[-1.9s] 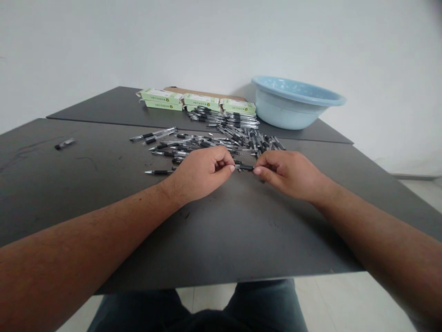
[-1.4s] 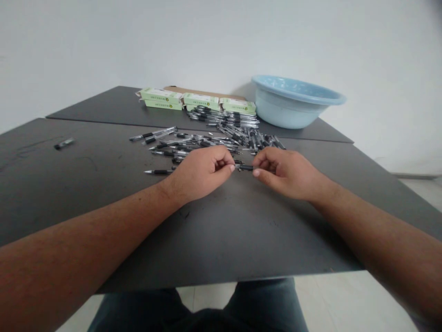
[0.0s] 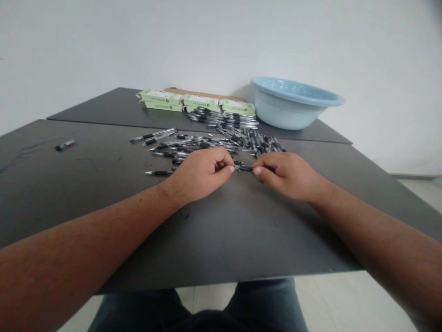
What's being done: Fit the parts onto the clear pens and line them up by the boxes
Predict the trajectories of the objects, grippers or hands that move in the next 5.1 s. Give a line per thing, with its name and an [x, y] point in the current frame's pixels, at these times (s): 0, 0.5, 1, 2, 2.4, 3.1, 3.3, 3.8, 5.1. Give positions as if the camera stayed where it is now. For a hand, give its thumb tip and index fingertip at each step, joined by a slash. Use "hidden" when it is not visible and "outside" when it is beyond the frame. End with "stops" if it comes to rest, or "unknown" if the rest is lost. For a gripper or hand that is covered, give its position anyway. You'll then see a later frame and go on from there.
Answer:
clear pen with black grip: [252, 169] [253, 169] [252, 170] [248, 161] [249, 159] [262, 157] [263, 156] [260, 166] [255, 165]
small silver pen tip: hidden hidden hidden hidden hidden [245, 173] [247, 173] [246, 174] [236, 163]
left hand: [232, 169]/[231, 172] [232, 169]/[231, 172] [231, 170]/[231, 172] [225, 163]/[228, 157] [225, 162]/[228, 157] [250, 176]/[250, 179] [250, 175]/[245, 179] [247, 175]/[245, 179] [234, 166]/[234, 167]
right hand: [254, 172]/[255, 175] [254, 171]/[256, 175] [253, 173]/[253, 176] [252, 171]/[251, 166] [252, 167]/[251, 165] [245, 174]/[253, 169] [246, 173]/[254, 169] [250, 176]/[252, 173] [259, 167]/[250, 163]

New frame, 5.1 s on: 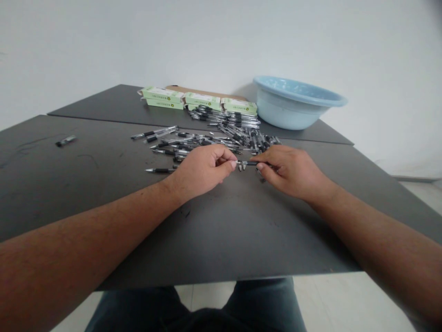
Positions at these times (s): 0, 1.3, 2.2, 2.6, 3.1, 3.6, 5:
right hand: [261, 166]/[251, 162] [255, 169]/[247, 165] [257, 171]/[253, 168] [257, 171]/[253, 171] stops

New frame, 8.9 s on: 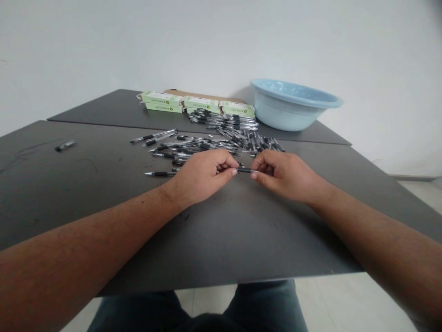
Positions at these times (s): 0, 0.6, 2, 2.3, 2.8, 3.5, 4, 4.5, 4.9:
clear pen with black grip: [251, 171] [251, 171] [250, 171] [250, 171] [250, 171] [249, 171] [250, 171] [258, 156] [261, 154]
left hand: [233, 170]/[236, 170] [233, 170]/[236, 170] [233, 170]/[235, 170] [233, 170]/[235, 170] [233, 170]/[236, 170] [233, 170]/[236, 171] [232, 168]/[235, 165] [211, 149]/[215, 146] [212, 153]/[217, 152]
right hand: [253, 174]/[252, 172] [253, 174]/[252, 173] [253, 174]/[250, 175] [252, 174]/[249, 174] [253, 175]/[251, 176] [253, 174]/[249, 173] [253, 172]/[249, 174] [261, 158]/[260, 164] [263, 155]/[263, 162]

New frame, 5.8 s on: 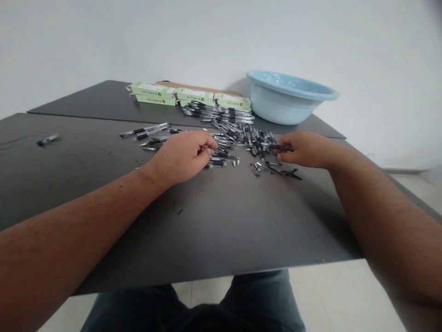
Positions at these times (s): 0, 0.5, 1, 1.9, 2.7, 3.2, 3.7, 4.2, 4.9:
clear pen with black grip: [280, 148] [277, 155] [279, 149] [251, 161] [246, 159] [245, 160] [245, 161] [242, 161] [228, 152]
left hand: [208, 151]/[214, 150] [209, 152]/[214, 151] [210, 153]/[216, 152] [229, 165]/[229, 164] [227, 159]/[227, 156] [231, 162]/[229, 159] [231, 162]/[229, 160] [227, 160]/[229, 158] [224, 154]/[224, 153]
right hand: [280, 158]/[278, 155] [280, 165]/[274, 162] [277, 157]/[272, 156] [246, 169]/[245, 166] [252, 162]/[248, 164] [251, 164]/[243, 164] [249, 165]/[243, 166] [249, 166]/[243, 163] [254, 157]/[254, 157]

